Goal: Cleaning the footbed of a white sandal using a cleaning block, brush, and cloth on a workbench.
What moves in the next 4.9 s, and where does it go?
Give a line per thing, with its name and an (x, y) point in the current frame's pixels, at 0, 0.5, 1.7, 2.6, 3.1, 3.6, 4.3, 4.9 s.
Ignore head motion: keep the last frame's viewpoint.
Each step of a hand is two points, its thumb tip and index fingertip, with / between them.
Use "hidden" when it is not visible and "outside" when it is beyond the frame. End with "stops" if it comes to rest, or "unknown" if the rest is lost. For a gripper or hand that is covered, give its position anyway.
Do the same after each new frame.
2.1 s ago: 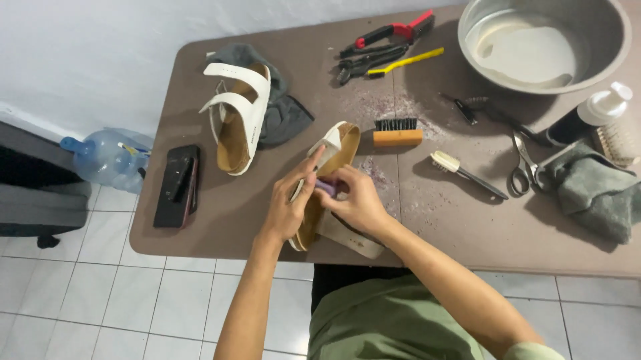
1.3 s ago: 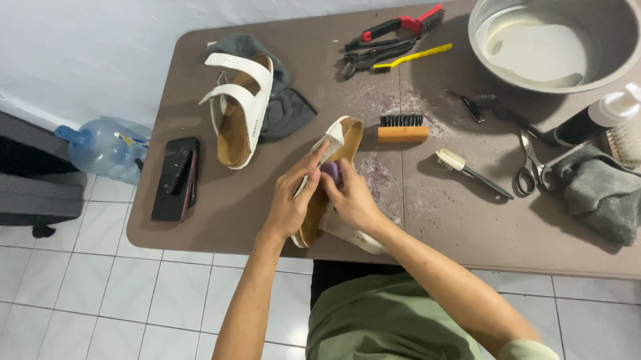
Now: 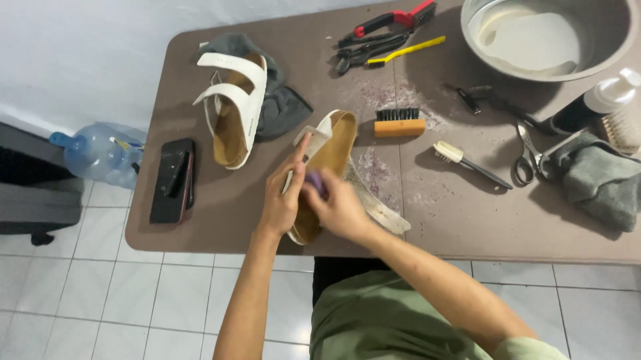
purple cleaning block: (316, 183) (314, 187) (333, 179) (316, 167) (305, 181) (310, 188) (329, 169) (331, 153)
left hand: (302, 162)/(311, 137) (306, 162)/(314, 134) (319, 165)/(327, 140) (294, 160)/(302, 134) (295, 160)/(303, 133) (300, 160)/(307, 132) (299, 162)/(306, 134) (306, 163)/(313, 133)
right hand: (306, 189)/(315, 189) (303, 191)/(310, 192) (332, 189)/(332, 180) (317, 182)/(319, 174) (311, 198)/(313, 190) (309, 203)/(312, 190) (324, 183)/(329, 175) (329, 168)/(336, 161)

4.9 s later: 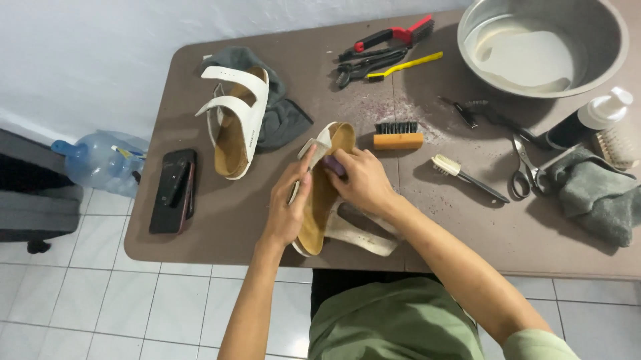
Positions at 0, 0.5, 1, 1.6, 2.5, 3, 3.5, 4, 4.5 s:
white two-strap sandal: (322, 188) (320, 184) (304, 178) (308, 185) (310, 188) (306, 184) stops
purple cleaning block: (334, 165) (321, 207) (392, 195) stops
wooden block brush with black bristles: (398, 137) (398, 137) (395, 138) (325, 201) (314, 200) (306, 231) (304, 233) (317, 226) (298, 228)
left hand: (309, 173)/(316, 144) (301, 172)/(308, 144) (290, 162)/(296, 134) (318, 175)/(326, 147) (306, 173)/(323, 154) (297, 168)/(312, 147) (306, 173)/(319, 153) (303, 172)/(317, 151) (288, 168)/(303, 147)
right hand: (331, 177)/(338, 171) (321, 213)/(325, 206) (397, 158)/(394, 140) (331, 207)/(331, 199) (317, 207)/(306, 202) (312, 248)/(300, 226) (311, 245)/(301, 228) (322, 238)/(312, 224) (306, 236)/(299, 223)

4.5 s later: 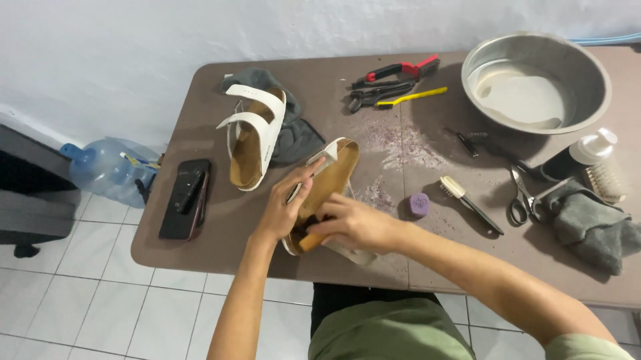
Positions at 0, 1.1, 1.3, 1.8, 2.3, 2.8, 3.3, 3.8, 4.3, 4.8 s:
purple cleaning block: (419, 204) (419, 204) (419, 204) (419, 204) (419, 204) (419, 204) (419, 204) (410, 207) (357, 183) (318, 191)
wooden block brush with black bristles: (314, 236) (326, 214) (359, 168) (336, 184) (327, 208) (318, 224) (411, 171) (411, 182) stops
left hand: (311, 178)/(325, 161) (320, 183)/(334, 167) (336, 193)/(349, 175) (320, 182)/(334, 167) (318, 183)/(332, 167) (317, 182)/(331, 165) (310, 178)/(325, 160) (281, 166)/(294, 148) (302, 177)/(315, 159) (308, 182)/(323, 165)
right hand: (318, 246)/(312, 233) (329, 228)/(325, 216) (364, 180)/(360, 172) (337, 198)/(334, 185) (333, 220)/(329, 209) (328, 234)/(320, 221) (416, 185)/(416, 169) (422, 223)/(412, 209) (382, 189)/(380, 170) (324, 201)/(325, 187)

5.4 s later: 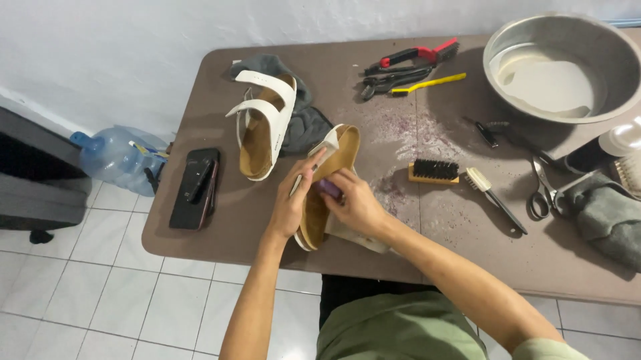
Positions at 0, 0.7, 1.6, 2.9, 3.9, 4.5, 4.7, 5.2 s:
purple cleaning block: (330, 188) (336, 178) (333, 179) hidden (343, 177) (342, 166) (342, 162) (317, 190)
left hand: (311, 169)/(327, 149) (320, 169)/(336, 150) (319, 170)/(335, 151) (340, 176)/(354, 158) (312, 166)/(328, 148) (318, 166)/(334, 150) (310, 163)/(327, 146) (303, 162)/(316, 141)
right hand: (325, 195)/(324, 183) (329, 182)/(329, 171) (327, 184)/(327, 176) (344, 197)/(337, 198) (349, 175)/(340, 175) (339, 202)/(331, 201) (336, 173)/(339, 160) (317, 202)/(317, 192)

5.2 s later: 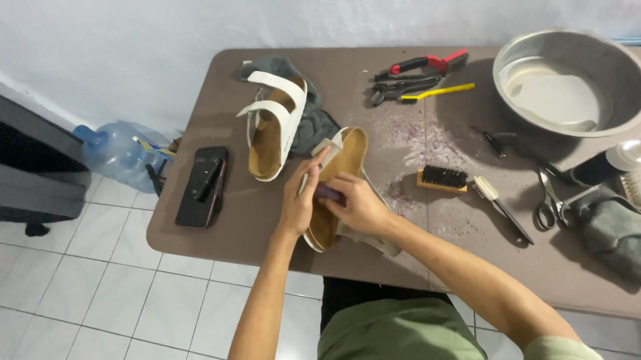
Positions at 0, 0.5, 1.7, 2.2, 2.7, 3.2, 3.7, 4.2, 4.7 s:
purple cleaning block: (329, 193) (342, 194) (438, 221) stops
wooden block brush with black bristles: (442, 180) (442, 180) (434, 168) (337, 231) (353, 193) (341, 217) (342, 234) (350, 200) (359, 211)
left hand: (316, 164)/(329, 144) (335, 168)/(351, 151) (323, 163)/(337, 145) (344, 170)/(357, 152) (351, 174)/(363, 158) (350, 175)/(362, 158) (349, 175)/(361, 158) (351, 177)/(361, 162) (343, 176)/(356, 163)
right hand: (326, 205)/(325, 195) (340, 202)/(337, 195) (431, 179)/(445, 157) (338, 235)/(333, 228) (359, 196)/(345, 192) (347, 220)/(334, 211) (347, 244)/(334, 232) (353, 212)/(342, 200) (363, 221)/(346, 204)

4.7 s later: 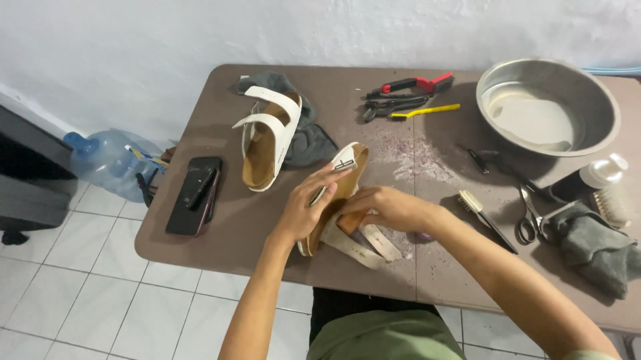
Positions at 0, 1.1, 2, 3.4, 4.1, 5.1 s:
white two-strap sandal: (332, 200) (361, 147) (383, 155) (377, 156) (376, 156) (380, 165)
wooden block brush with black bristles: (351, 219) (441, 180) stops
left hand: (336, 184)/(348, 172) (325, 150)/(330, 128) (349, 164)/(346, 139) (359, 164)/(338, 132) (362, 166)/(338, 131) (358, 166)/(347, 137)
right hand: (354, 229)/(338, 212) (384, 178)/(389, 162) (446, 159)/(418, 164) (433, 160)/(400, 164) (433, 167)/(402, 169) (475, 169)/(485, 156)

